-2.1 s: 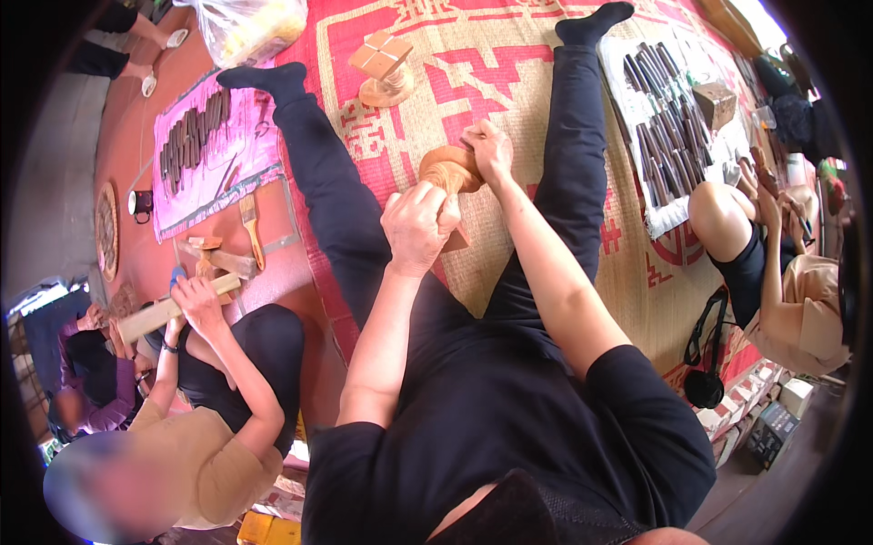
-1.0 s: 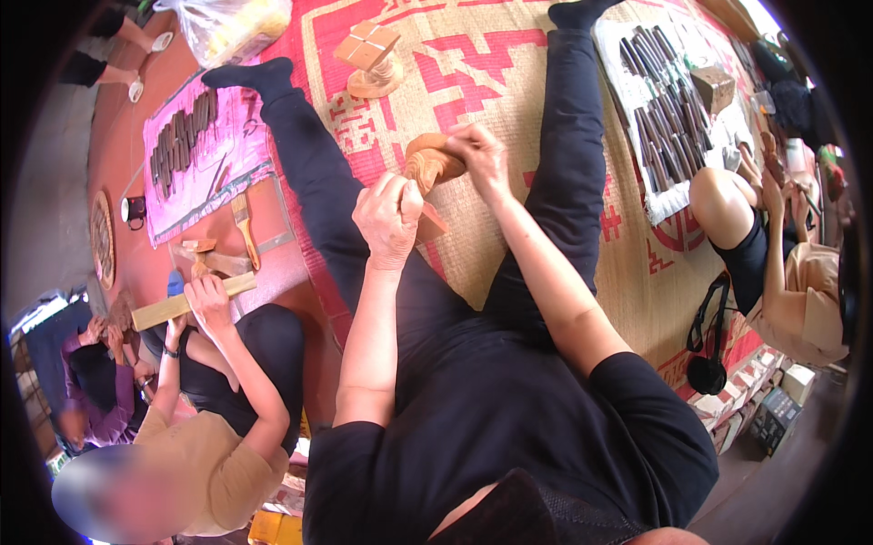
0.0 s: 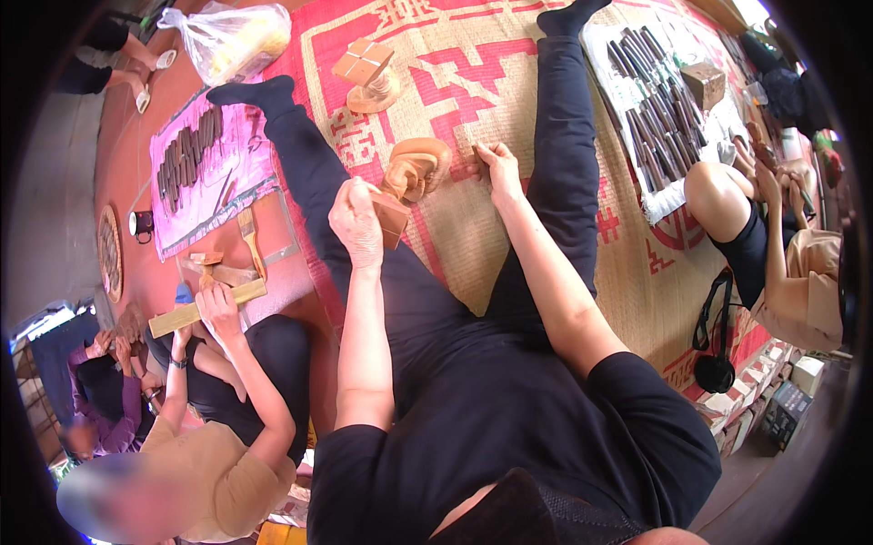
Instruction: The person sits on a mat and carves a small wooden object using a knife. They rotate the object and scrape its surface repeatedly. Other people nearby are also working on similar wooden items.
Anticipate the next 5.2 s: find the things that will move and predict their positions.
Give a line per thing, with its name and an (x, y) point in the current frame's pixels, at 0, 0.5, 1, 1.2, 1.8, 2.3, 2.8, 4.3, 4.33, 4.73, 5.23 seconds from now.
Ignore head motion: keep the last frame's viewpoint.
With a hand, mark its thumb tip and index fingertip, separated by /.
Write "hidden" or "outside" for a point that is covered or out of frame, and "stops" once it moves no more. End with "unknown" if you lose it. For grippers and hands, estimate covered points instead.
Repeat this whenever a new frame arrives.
carved wooden figure with square block end: (405, 184) (431, 191) (434, 187) (429, 188) (432, 190) (431, 189) (432, 192) hidden hidden (427, 194) (430, 193)
small dark piece of sandpaper: (480, 159) (491, 166) (489, 168) (493, 170) (477, 171) (467, 180) (475, 189) (444, 169) (441, 168) (459, 178) (461, 178)
left hand: (357, 183)/(370, 194) (363, 191)/(388, 201) (382, 175)/(386, 187) (385, 172)/(386, 186) (405, 186)/(398, 194) (400, 188)/(399, 196) (401, 193)/(399, 201) unknown
right hand: (478, 144)/(480, 150) (490, 150)/(488, 152) (484, 153)/(486, 156) (487, 156)/(488, 157) (476, 162)/(479, 163) (464, 179)/(469, 176) (475, 188)/(478, 184) (445, 165)/(451, 163) (443, 163)/(448, 161) (455, 176)/(461, 173) (459, 176)/(464, 174)

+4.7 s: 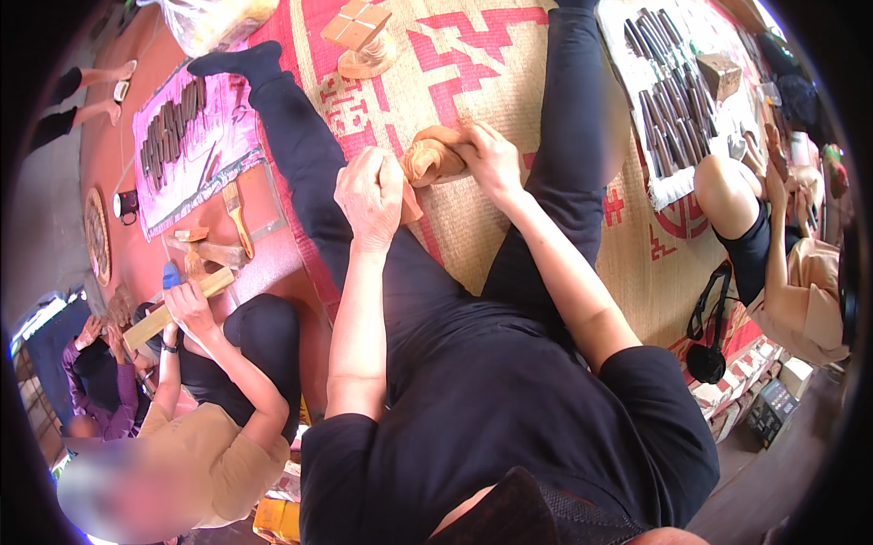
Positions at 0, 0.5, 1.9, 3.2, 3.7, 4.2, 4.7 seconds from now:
carved wooden figure with square block end: (424, 166) (428, 165) (432, 163) (421, 157) (422, 154) (409, 152) (395, 138)
small dark piece of sandpaper: (458, 149) (460, 148) (471, 169) (496, 137) (491, 145) (450, 128) (423, 135)
left hand: (391, 159)/(391, 167) (394, 156)/(393, 166) (399, 153)/(397, 163) (369, 148)/(373, 161) (366, 137)/(371, 151) (374, 124)/(366, 133) (354, 108)/(354, 126)
right hand: (454, 146)/(461, 143) (459, 146)/(465, 144) (473, 163)/(480, 160) (495, 136)/(494, 136) (487, 141)/(491, 142) (448, 125)/(450, 127) (437, 120)/(440, 117)

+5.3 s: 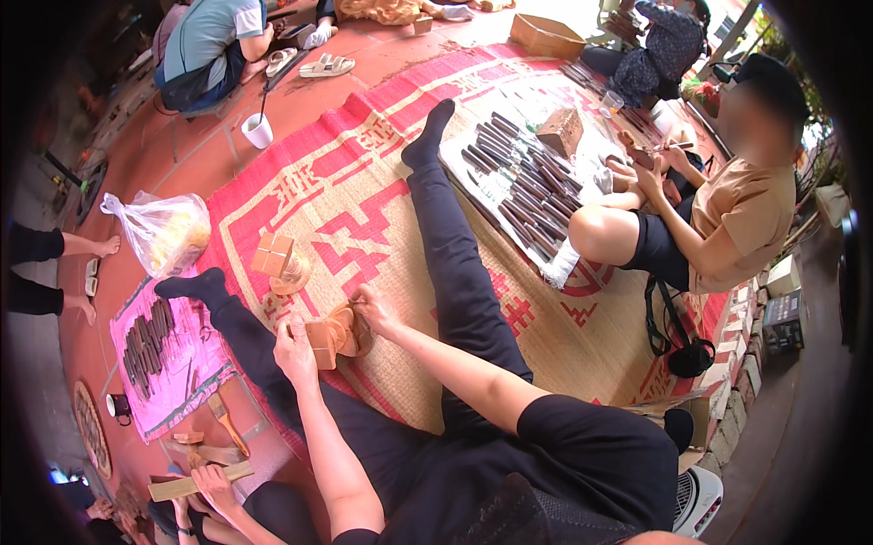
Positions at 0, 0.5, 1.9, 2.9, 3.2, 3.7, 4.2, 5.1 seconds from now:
carved wooden figure with square block end: (334, 334) (331, 337) (327, 342) (324, 345) (322, 344) (323, 344) (324, 340) (357, 344)
small dark piece of sandpaper: (357, 313) (355, 313) (361, 316) (350, 323) (358, 324) (351, 320) (354, 331) (372, 301)
left hand: (294, 312)/(297, 327) (285, 330)/(293, 344) (280, 347)/(293, 357) (274, 351)/(290, 359) (275, 348)/(290, 359) (274, 349)/(290, 357) (274, 347)/(284, 351) (310, 369)/(322, 360)
right hand: (358, 305)/(359, 299) (358, 304)/(358, 299) (356, 317)/(355, 314) (349, 317)/(348, 315) (360, 326)/(358, 322) (353, 318)/(351, 317) (358, 327)/(357, 324) (370, 303)/(371, 303)

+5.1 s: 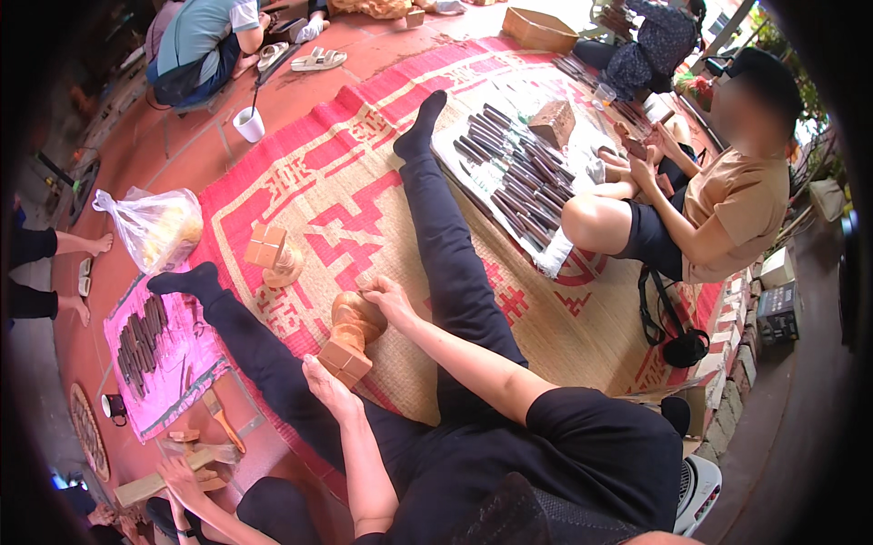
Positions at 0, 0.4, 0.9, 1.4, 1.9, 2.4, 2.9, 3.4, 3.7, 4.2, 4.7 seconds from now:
carved wooden figure with square block end: (351, 335) (347, 333) (354, 334) (355, 332) (359, 322) (355, 321) (358, 323) (351, 322) stops
small dark piece of sandpaper: (366, 292) (352, 308) (349, 308) (347, 299) (346, 291) (345, 282) (352, 290) (356, 294) (360, 290) (360, 296) (361, 299)
left hand: (304, 360)/(316, 352) (340, 340)/(332, 340) (363, 334)/(356, 349) (365, 334)/(357, 348) (373, 331)/(365, 346) (373, 326)/(365, 341) (378, 330)/(370, 344) (370, 325)/(363, 337) (366, 325)/(359, 336) (360, 324)/(356, 336) (356, 320)/(351, 332)
right hand: (363, 294)/(364, 294) (349, 303)/(353, 299) (343, 304)/(350, 297) (341, 294)/(348, 289) (339, 286)/(347, 281) (339, 285)/(348, 276) (347, 285)/(354, 279) (349, 291)/(352, 289) (353, 281)/(355, 280) (356, 286)/(359, 286) (355, 293)/(357, 294)

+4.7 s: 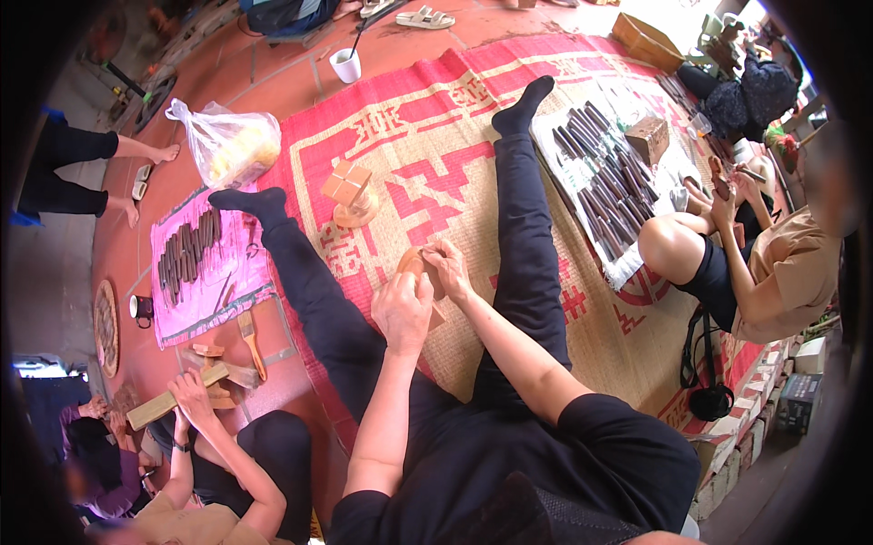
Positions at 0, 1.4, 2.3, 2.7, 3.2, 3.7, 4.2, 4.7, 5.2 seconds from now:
left hand: (423, 278)/(414, 288) (421, 283)/(413, 292) (417, 281)/(410, 291) (410, 280)/(403, 292) (409, 279)/(401, 292) (405, 274)/(398, 288) (410, 280)/(402, 292) (404, 276)/(396, 291) (399, 279)/(393, 293)

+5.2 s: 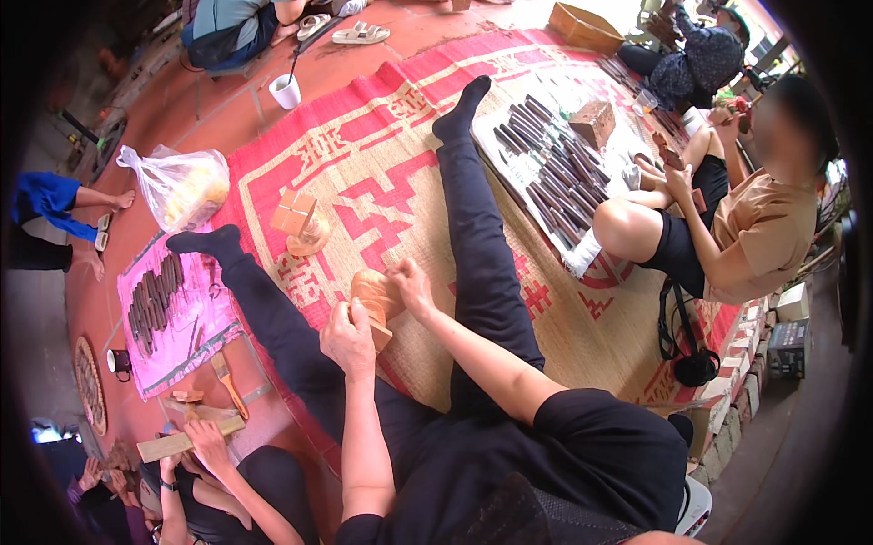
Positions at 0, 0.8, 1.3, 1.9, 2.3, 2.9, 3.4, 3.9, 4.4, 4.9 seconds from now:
carved wooden figure with square block end: (372, 300) (373, 302) (371, 302) (374, 301) (373, 302) (375, 303) (369, 305) (363, 308) (356, 312) (353, 312)
left hand: (357, 301)/(354, 316) (356, 303)/(354, 313) (351, 299)/(349, 313) (356, 299)/(353, 314) (354, 299)/(351, 313) (350, 300)/(348, 312) (339, 303)/(340, 314) (329, 306)/(334, 314) (316, 308)/(325, 315) (310, 309)/(322, 317)

